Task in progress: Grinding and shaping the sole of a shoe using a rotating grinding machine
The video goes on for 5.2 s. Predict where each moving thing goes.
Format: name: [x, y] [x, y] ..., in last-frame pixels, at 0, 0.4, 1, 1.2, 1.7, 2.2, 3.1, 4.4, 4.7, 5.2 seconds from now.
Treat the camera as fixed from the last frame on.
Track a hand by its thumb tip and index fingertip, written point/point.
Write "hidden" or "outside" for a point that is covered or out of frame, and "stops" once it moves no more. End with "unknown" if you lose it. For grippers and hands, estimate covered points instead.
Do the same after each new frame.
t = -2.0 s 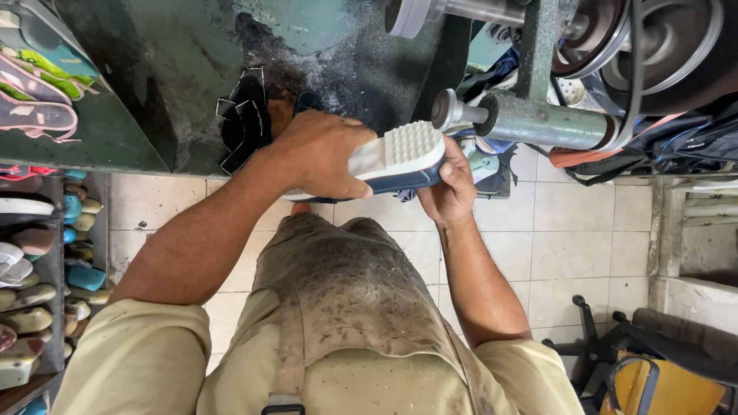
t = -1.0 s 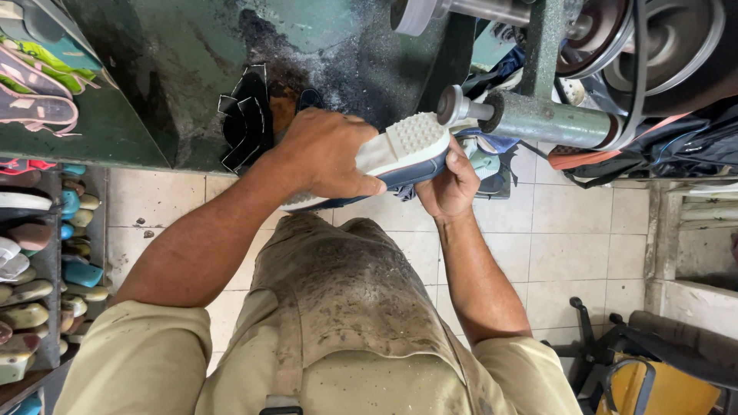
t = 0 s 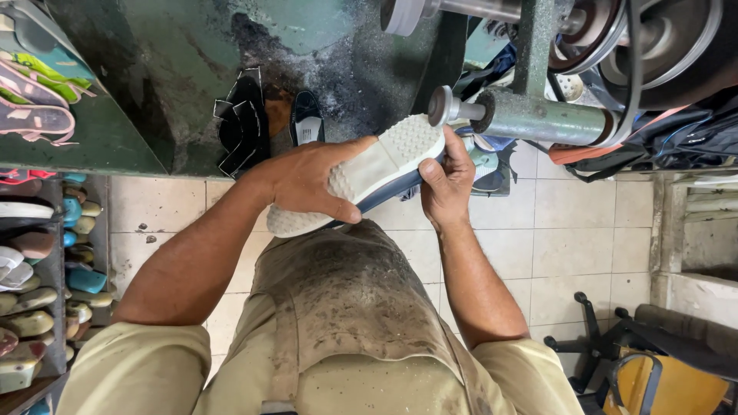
navy shoe with white ridged sole: [362, 178] [363, 176] [364, 184] [366, 186] [375, 196] [385, 201] [405, 203] [415, 180] [391, 185] [369, 193]
left hand: [364, 229]/[379, 134] [365, 226]/[377, 134] [368, 228]/[372, 138] [371, 235]/[374, 139] [391, 239]/[379, 143] [401, 231]/[378, 148] [420, 230]/[392, 158] [442, 191]/[394, 128] [393, 203]/[379, 141] [342, 219]/[375, 157]
right hand: [429, 161]/[441, 124] [425, 157]/[438, 118] [430, 155]/[433, 118] [432, 154]/[431, 120] [437, 148]/[427, 116] [438, 142]/[423, 108] [440, 129]/[419, 115] [425, 112]/[404, 100] [428, 127]/[407, 110] [438, 164]/[442, 127]

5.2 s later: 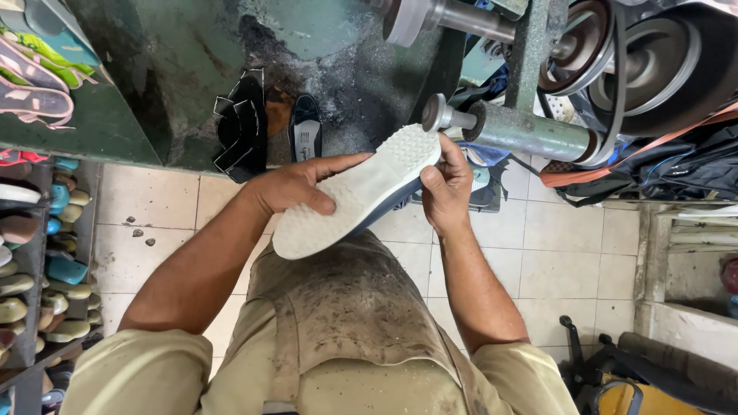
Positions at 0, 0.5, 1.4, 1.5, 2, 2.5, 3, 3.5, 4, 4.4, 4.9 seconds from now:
navy shoe with white ridged sole: [360, 191] [354, 187] [359, 195] [363, 198] [382, 207] [401, 202] [400, 195] [352, 203] [402, 128] stops
left hand: [331, 214]/[368, 157] [319, 204]/[365, 154] [335, 216]/[362, 158] [341, 220]/[364, 160] [374, 244]/[379, 171] [401, 229]/[383, 156] [407, 212]/[386, 140] [315, 213]/[353, 159] [404, 192]/[391, 135] [392, 187]/[390, 128] [389, 168]/[388, 121]
right hand: [429, 168]/[435, 134] [418, 168]/[434, 133] [428, 155]/[428, 127] [431, 153]/[424, 128] [433, 146]/[418, 119] [422, 140]/[397, 127] [434, 136]/[414, 125] [422, 201]/[406, 144] [391, 182]/[440, 158] [385, 178]/[438, 158] [380, 168]/[432, 144]

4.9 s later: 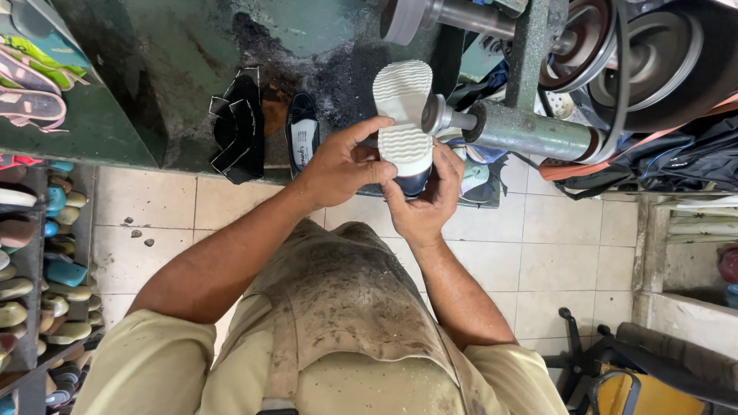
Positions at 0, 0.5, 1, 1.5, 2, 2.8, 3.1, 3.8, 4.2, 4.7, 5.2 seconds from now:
navy shoe with white ridged sole: [404, 126] [405, 127] [407, 128] [400, 127] [388, 133] [374, 148] [367, 156] [369, 175] [372, 186] [383, 198] [404, 204]
left hand: [393, 171]/[390, 123] [394, 175]/[392, 125] [395, 184]/[394, 131] [400, 171]/[391, 126] [398, 175]/[382, 132] [385, 211]/[375, 148] [375, 210]/[382, 148] [359, 216]/[384, 154] [367, 232]/[388, 157] [389, 248]/[394, 168] [384, 250]/[379, 173]
right hand: [384, 173]/[436, 148] [382, 177]/[438, 151] [384, 184]/[441, 161] [388, 174]/[439, 146] [398, 176]/[438, 138] [416, 172]/[433, 126] [424, 170]/[428, 122] [437, 161]/[421, 123] [439, 158]/[418, 126] [442, 140]/[415, 122] [428, 138]/[405, 117]

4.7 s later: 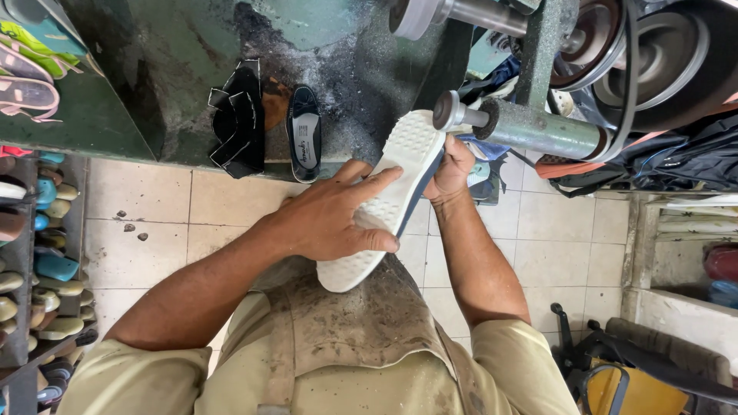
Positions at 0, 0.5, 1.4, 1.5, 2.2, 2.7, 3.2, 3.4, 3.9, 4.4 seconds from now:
navy shoe with white ridged sole: [387, 197] [408, 203] [412, 193] [413, 192] [416, 178] [418, 176] [416, 171] [414, 170] [410, 162] [407, 155]
left hand: [398, 248]/[401, 167] [392, 250]/[386, 172] [396, 235]/[386, 165] [399, 236]/[389, 163] [403, 217]/[390, 150] [406, 215]/[393, 148] [401, 210]/[390, 145] [399, 204]/[390, 139] [391, 193]/[388, 132] [388, 181]/[388, 125]
right hand: [446, 139]/[419, 120] [432, 136]/[409, 115] [447, 173]/[440, 124] [450, 172]/[443, 124] [447, 154]/[433, 116] [447, 152]/[433, 112] [445, 148]/[435, 108] [444, 145]/[436, 107] [441, 142]/[436, 109] [436, 135]/[429, 112]

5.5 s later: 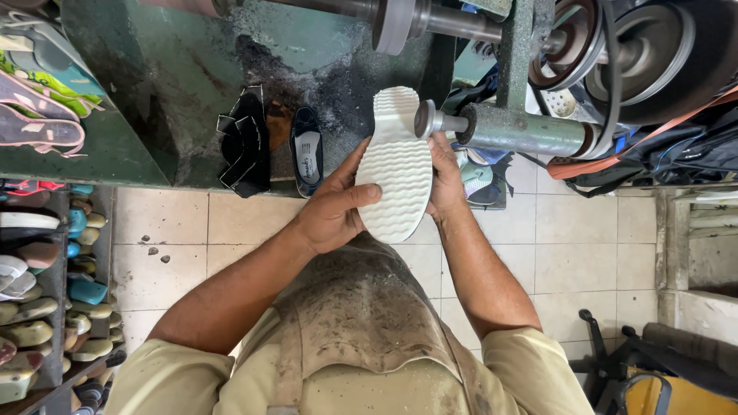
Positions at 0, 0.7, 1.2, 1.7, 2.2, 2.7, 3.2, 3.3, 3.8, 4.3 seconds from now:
navy shoe with white ridged sole: [395, 163] [394, 157] [398, 170] [382, 172] [394, 162] [392, 154] [390, 151] [390, 150] [388, 147] [387, 143]
left hand: [377, 191]/[372, 137] [376, 176]/[373, 129] [377, 203]/[375, 142] [368, 208]/[357, 154] [378, 203]/[374, 141] [376, 188]/[374, 135] [378, 184]/[374, 131] [380, 184]/[375, 130] [385, 176]/[374, 126] [388, 163]/[380, 130]
right hand: [427, 144]/[421, 120] [423, 139]/[415, 130] [429, 147]/[421, 118] [407, 249]/[416, 178] [401, 247]/[432, 168] [399, 236]/[429, 155] [399, 228]/[428, 150] [400, 228]/[428, 150] [412, 217]/[428, 146] [422, 201]/[428, 137]

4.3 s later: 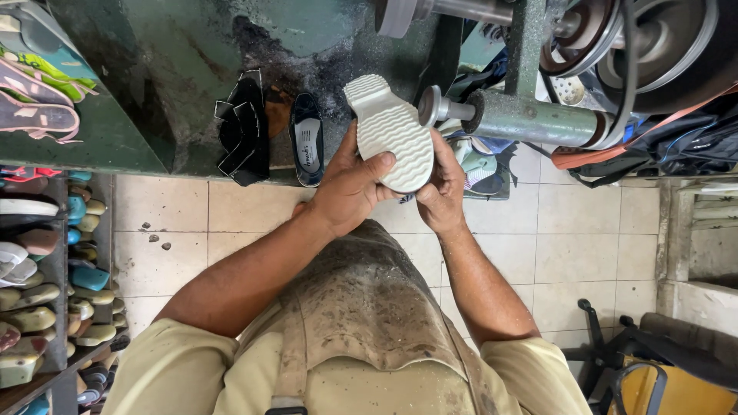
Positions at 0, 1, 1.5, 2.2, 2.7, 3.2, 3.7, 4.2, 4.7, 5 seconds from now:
navy shoe with white ridged sole: [390, 133] [385, 126] [382, 123] [396, 141] [399, 153] [393, 138] [395, 144] [391, 133] [390, 125] [394, 143]
left hand: [391, 154]/[382, 119] [393, 135]/[374, 122] [391, 123]/[371, 114] [383, 187]/[374, 118] [384, 207]/[377, 128] [382, 175]/[376, 115] [382, 185]/[375, 122] [389, 160]/[378, 114] [389, 147]/[382, 117] [383, 182]/[380, 121]
right hand: [426, 193]/[432, 126] [426, 165]/[419, 113] [427, 152]/[416, 110] [394, 232]/[430, 151] [396, 251]/[438, 171] [400, 217]/[434, 142] [400, 231]/[435, 152] [421, 198]/[433, 130] [424, 182]/[433, 124] [399, 227]/[433, 151]

